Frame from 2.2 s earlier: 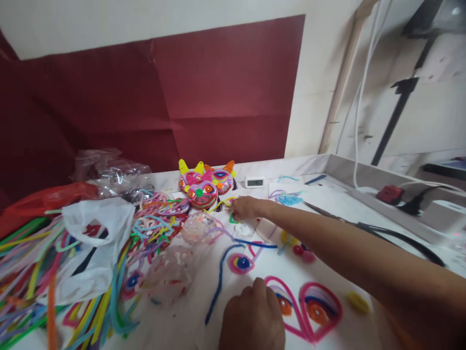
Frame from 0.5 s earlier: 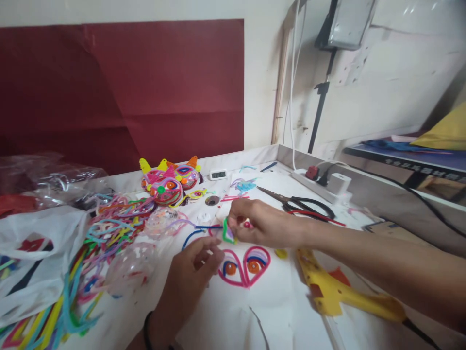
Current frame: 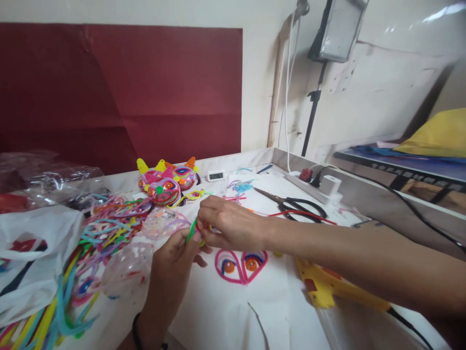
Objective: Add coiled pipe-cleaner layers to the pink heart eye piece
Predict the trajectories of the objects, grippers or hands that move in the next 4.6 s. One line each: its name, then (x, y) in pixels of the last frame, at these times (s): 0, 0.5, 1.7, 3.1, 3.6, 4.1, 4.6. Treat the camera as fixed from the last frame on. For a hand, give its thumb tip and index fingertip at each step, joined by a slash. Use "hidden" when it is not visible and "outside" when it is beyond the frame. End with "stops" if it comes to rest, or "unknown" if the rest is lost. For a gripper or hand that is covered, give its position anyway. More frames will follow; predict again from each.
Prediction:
short red pipe-cleaner piece: hidden hidden hidden hidden (201, 235) (206, 234) (227, 251)
left hand: (203, 234)/(204, 241) (198, 236)/(199, 244) (198, 238)/(201, 244) (195, 236)/(198, 222) (200, 241)/(202, 244) (207, 238)/(208, 245) (221, 255)/(222, 257)

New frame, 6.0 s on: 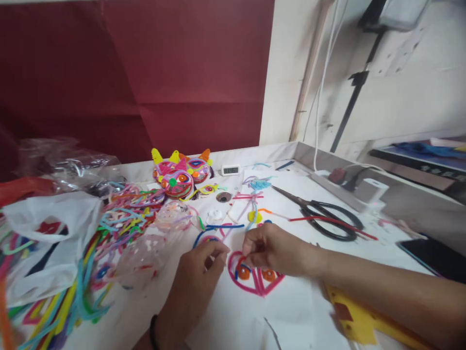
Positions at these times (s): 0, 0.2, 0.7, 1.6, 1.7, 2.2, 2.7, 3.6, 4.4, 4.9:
short red pipe-cleaner piece: (241, 260) (242, 260) (239, 264) (241, 264) (241, 264) (242, 267) (241, 270) hidden (295, 243) (330, 266)
left hand: (226, 256)/(231, 259) (222, 261)/(230, 266) (224, 272)/(235, 271) (230, 277)/(241, 274) (229, 278)/(241, 274) (229, 276)/(241, 274) (228, 276)/(238, 281) (229, 276)/(239, 268) (226, 255)/(230, 252) (225, 242)/(225, 238)
right hand: (255, 261)/(249, 264) (255, 262)/(250, 264) (253, 261)/(244, 268) (255, 257)/(249, 266) (255, 261)/(249, 270) (257, 269)/(253, 274) (255, 268)/(247, 273) (274, 266)/(256, 271) (296, 244)/(297, 251) (333, 267)/(334, 277)

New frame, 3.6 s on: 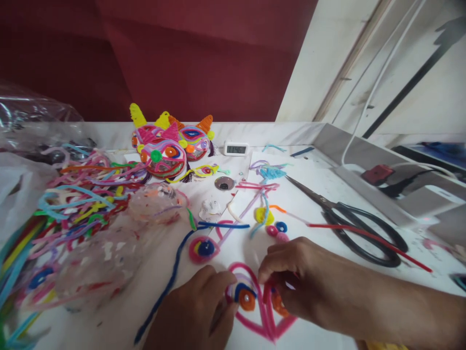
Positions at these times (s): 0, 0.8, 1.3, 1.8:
short red pipe-cleaner piece: hidden (333, 276) (406, 339) outside
left hand: (223, 299)/(238, 287) (223, 276)/(227, 267) (226, 268)/(225, 253) (230, 305)/(228, 291)
right hand: (291, 297)/(264, 302) (339, 282)/(334, 287) (418, 348)/outside outside

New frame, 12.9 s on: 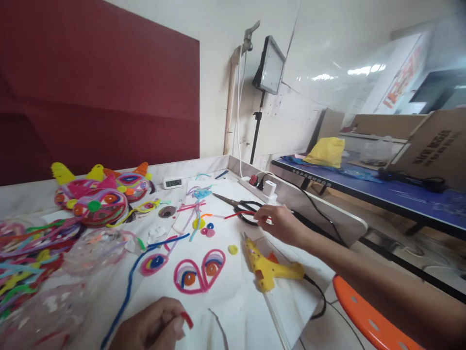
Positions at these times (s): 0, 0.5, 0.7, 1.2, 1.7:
long red pipe cleaner: (242, 213) (242, 213) (242, 213) (244, 213) (265, 233)
right hand: (258, 223)/(255, 224) (311, 229)/(313, 229) (307, 233)/(306, 230) (249, 213)/(251, 211) (263, 223)/(268, 225)

